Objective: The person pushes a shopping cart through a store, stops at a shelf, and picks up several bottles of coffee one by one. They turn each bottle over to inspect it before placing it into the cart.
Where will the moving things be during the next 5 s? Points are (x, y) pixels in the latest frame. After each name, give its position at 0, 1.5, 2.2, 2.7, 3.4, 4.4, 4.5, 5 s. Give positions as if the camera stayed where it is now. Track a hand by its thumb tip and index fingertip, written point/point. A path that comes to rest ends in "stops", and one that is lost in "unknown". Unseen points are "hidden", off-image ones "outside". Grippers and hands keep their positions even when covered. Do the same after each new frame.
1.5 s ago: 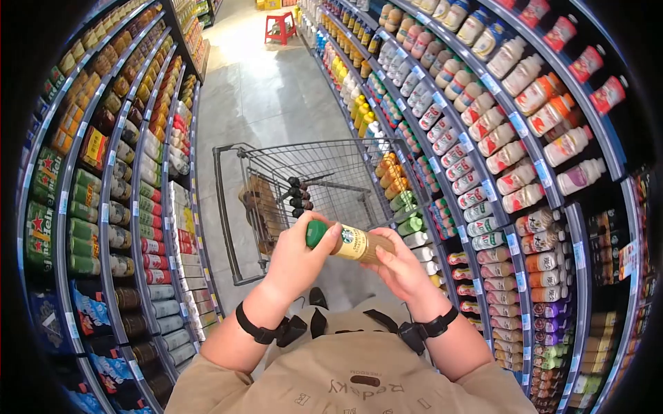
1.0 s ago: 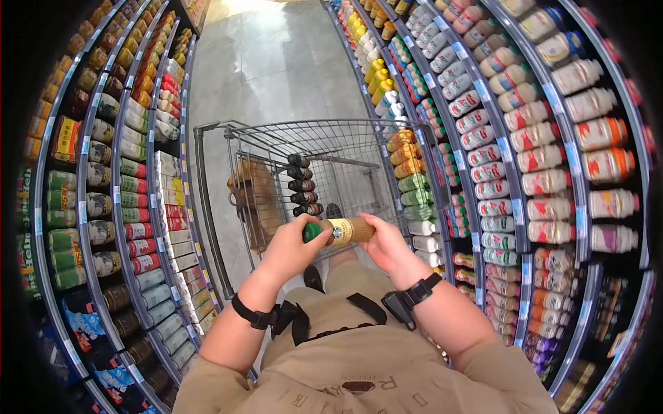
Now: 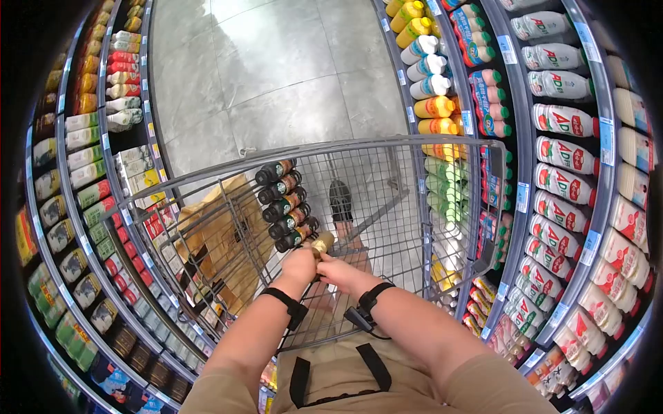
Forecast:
left hand: (318, 261)/(306, 252) (297, 391)/(294, 382) outside outside outside outside outside outside
right hand: (313, 267)/(318, 252) (439, 401)/(438, 392) outside outside outside outside outside outside

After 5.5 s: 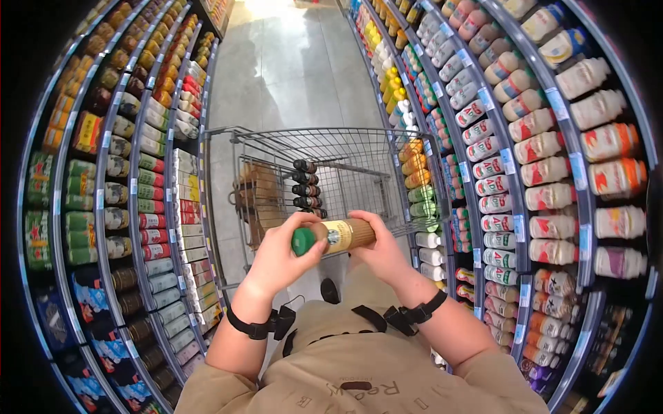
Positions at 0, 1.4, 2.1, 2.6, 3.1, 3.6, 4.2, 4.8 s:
tan Starbucks latte bottle with green cap: (335, 237) (325, 212) (321, 217) stops
left hand: (322, 242)/(318, 223) (320, 214)/(312, 211) (261, 257)/(261, 253) (318, 300)/(323, 296) (435, 383)/(439, 378) outside outside outside
right hand: (349, 250)/(351, 218) (358, 207)/(353, 204) (417, 327)/(419, 308) (428, 392)/(434, 378) outside outside outside outside

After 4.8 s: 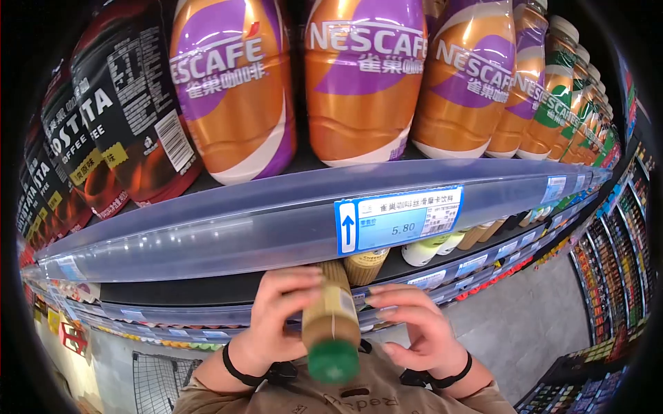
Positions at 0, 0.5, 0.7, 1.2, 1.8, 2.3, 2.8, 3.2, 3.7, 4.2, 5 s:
tan Starbucks latte bottle with green cap: (330, 316) (335, 384) outside outside outside hidden hidden outside outside outside outside
left hand: (337, 322)/(313, 282) (365, 410)/(344, 368) outside outside unknown
right hand: (381, 345)/(378, 314) (359, 399)/(333, 359) outside outside outside unknown

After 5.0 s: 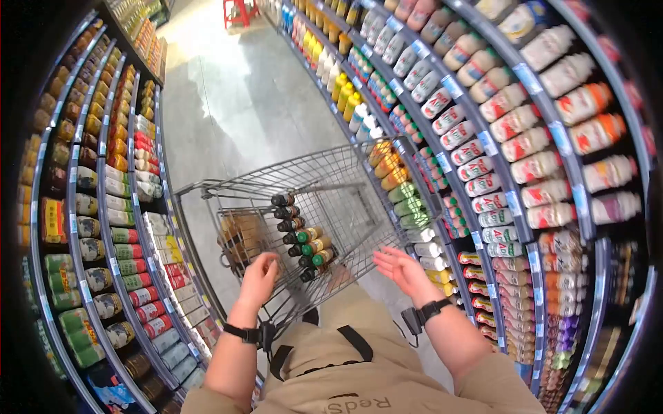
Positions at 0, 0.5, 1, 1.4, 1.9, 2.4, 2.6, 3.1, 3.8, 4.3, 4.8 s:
tan Starbucks latte bottle with green cap: (597, 370) (597, 370) (597, 370) (597, 370) (597, 370) (597, 370) (597, 370) (587, 376) (561, 407) outside outside
left hand: (275, 264)/(275, 258) (262, 332)/(268, 330) (398, 370)/(400, 367) (484, 405)/(485, 403) (531, 408)/(533, 406) (595, 381)/(605, 375) (597, 377)/(609, 366) (587, 384)/(601, 375) outside/(578, 410) outside outside
right hand: (392, 262)/(383, 247) (434, 374)/(435, 361) outside/(456, 409) outside outside outside (524, 410)/(527, 403) (570, 402)/(573, 397) outside/(551, 413) outside outside

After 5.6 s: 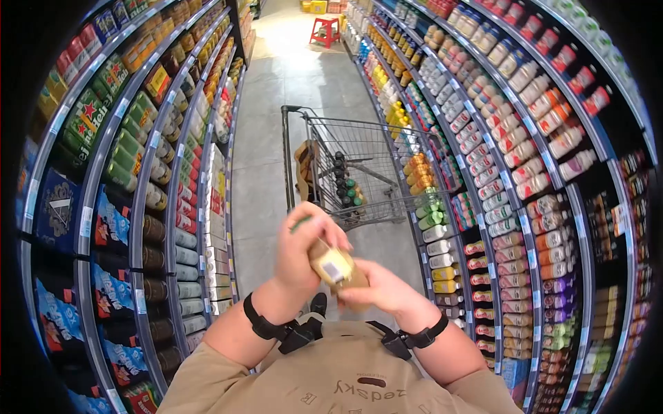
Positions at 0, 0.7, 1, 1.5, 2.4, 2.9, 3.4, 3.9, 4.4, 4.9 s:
tan Starbucks latte bottle with green cap: (331, 263) (334, 168) (356, 160) (355, 177) (352, 178) (352, 178) (352, 178) (352, 178) hidden hidden
left hand: (320, 219)/(319, 227) (318, 128)/(322, 134) (347, 138)/(347, 143) (355, 162)/(348, 165) (353, 168)/(346, 169) (336, 156)/(336, 156) (306, 198)/(309, 198) (369, 218)/(371, 217) (484, 313)/(487, 311) (539, 370)/(542, 367)
right hand: (339, 303)/(332, 293) (342, 170)/(343, 171) (373, 146)/(371, 153) (367, 165)/(369, 172) (385, 166)/(381, 174) (399, 167)/(392, 169) (431, 242)/(427, 236) (460, 315)/(457, 309) outside/(467, 409) outside

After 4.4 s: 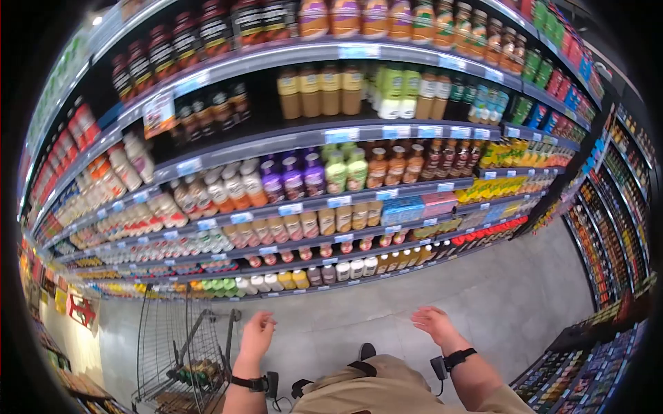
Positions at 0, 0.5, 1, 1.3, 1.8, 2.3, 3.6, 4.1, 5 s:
light green and white Starbucks bottle: (391, 92) (391, 92) (391, 92) (391, 96) (396, 109) (380, 117) (433, 202) (338, 289) outside
left hand: (269, 324)/(270, 315) (370, 227)/(368, 219) (392, 106)/(378, 85) (397, 102)/(379, 79) (393, 114)/(383, 89) (396, 120)/(387, 104) (409, 157)/(414, 164) (283, 234)/(302, 242) unknown
right hand: (426, 313)/(419, 309) (485, 295)/(480, 290) (470, 234)/(464, 227) (456, 203)/(451, 199) (425, 140)/(420, 133) (417, 134)/(407, 125) (461, 219)/(440, 236) (385, 315)/(359, 332) outside

